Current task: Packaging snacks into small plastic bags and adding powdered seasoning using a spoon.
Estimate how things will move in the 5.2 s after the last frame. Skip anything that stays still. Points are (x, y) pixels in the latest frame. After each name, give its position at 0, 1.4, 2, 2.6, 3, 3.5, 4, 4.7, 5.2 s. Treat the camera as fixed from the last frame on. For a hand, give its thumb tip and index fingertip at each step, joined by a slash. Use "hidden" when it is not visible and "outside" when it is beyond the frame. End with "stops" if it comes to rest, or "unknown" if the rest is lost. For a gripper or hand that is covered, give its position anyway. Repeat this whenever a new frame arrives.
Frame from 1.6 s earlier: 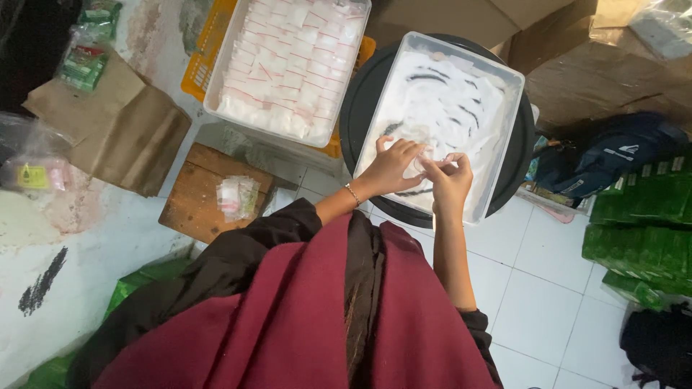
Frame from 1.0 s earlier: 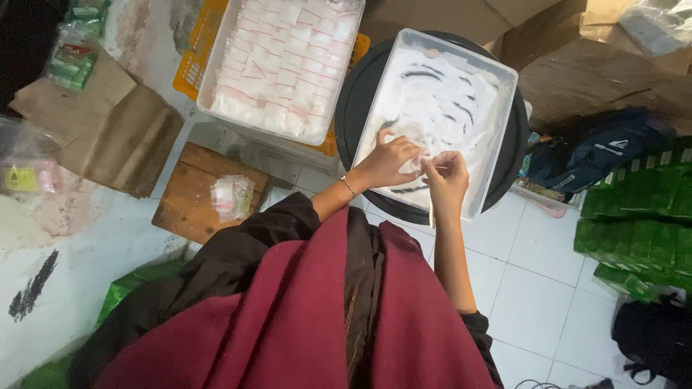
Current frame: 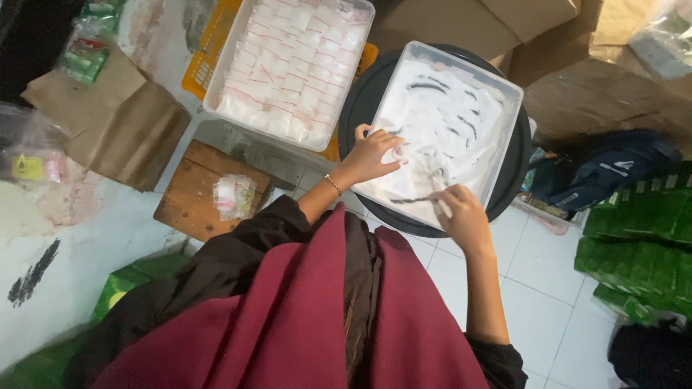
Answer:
small clear zip bag: (396, 153) (383, 141) (399, 144) (410, 149) (409, 146) (405, 141) (388, 126) (394, 129) (400, 141)
metal spoon: (441, 194) (414, 159) (480, 151) (470, 140) (452, 133) (448, 121) (440, 149) (446, 165) (458, 166)
left hand: (404, 163)/(408, 143) (393, 147)/(395, 124) (408, 154)/(412, 131) (417, 160)/(417, 134) (418, 155)/(413, 134) (414, 151)/(407, 134) (401, 133)/(395, 119) (407, 136)/(404, 120) (411, 150)/(415, 130)
right hand: (437, 210)/(432, 201) (438, 146)/(426, 151) (527, 150)/(510, 150) (528, 128)/(508, 131) (494, 112)/(482, 120) (474, 103)/(469, 108) (472, 148)/(461, 148) (488, 159)/(473, 162) (501, 160)/(487, 162)

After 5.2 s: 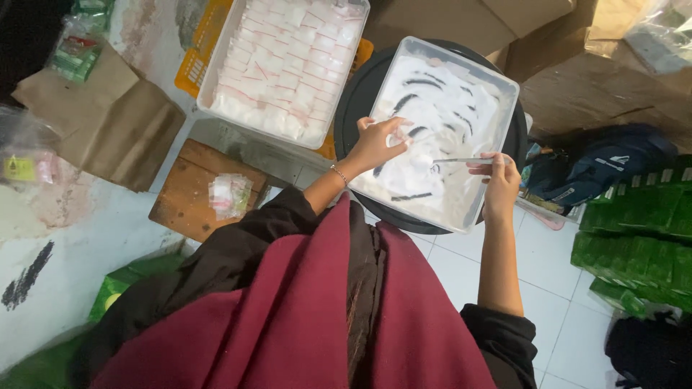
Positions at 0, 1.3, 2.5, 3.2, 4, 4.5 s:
small clear zip bag: (398, 136) (408, 142) (407, 141) (411, 137) stops
metal spoon: (456, 161) (445, 130) (428, 129) (424, 202) stops
right hand: (499, 154)/(486, 157) (482, 112)/(471, 117) (434, 124)/(436, 125) (405, 228)/(415, 215) (419, 145)/(423, 141) (430, 126)/(436, 124)

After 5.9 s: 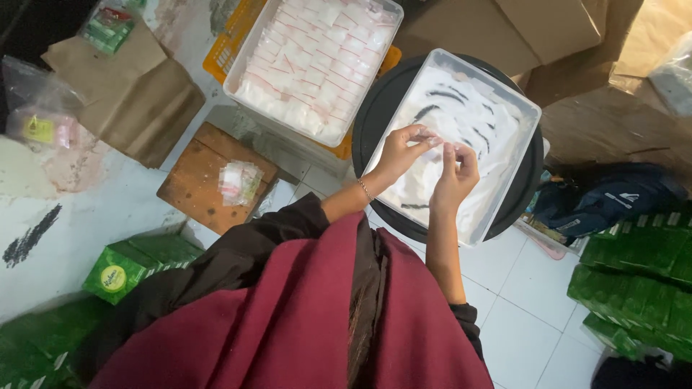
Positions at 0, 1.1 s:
small clear zip bag: (438, 148) (349, 112)
left hand: (436, 141)/(436, 137) (342, 102)/(344, 98)
right hand: (448, 146)/(448, 149) (357, 107)/(357, 110)

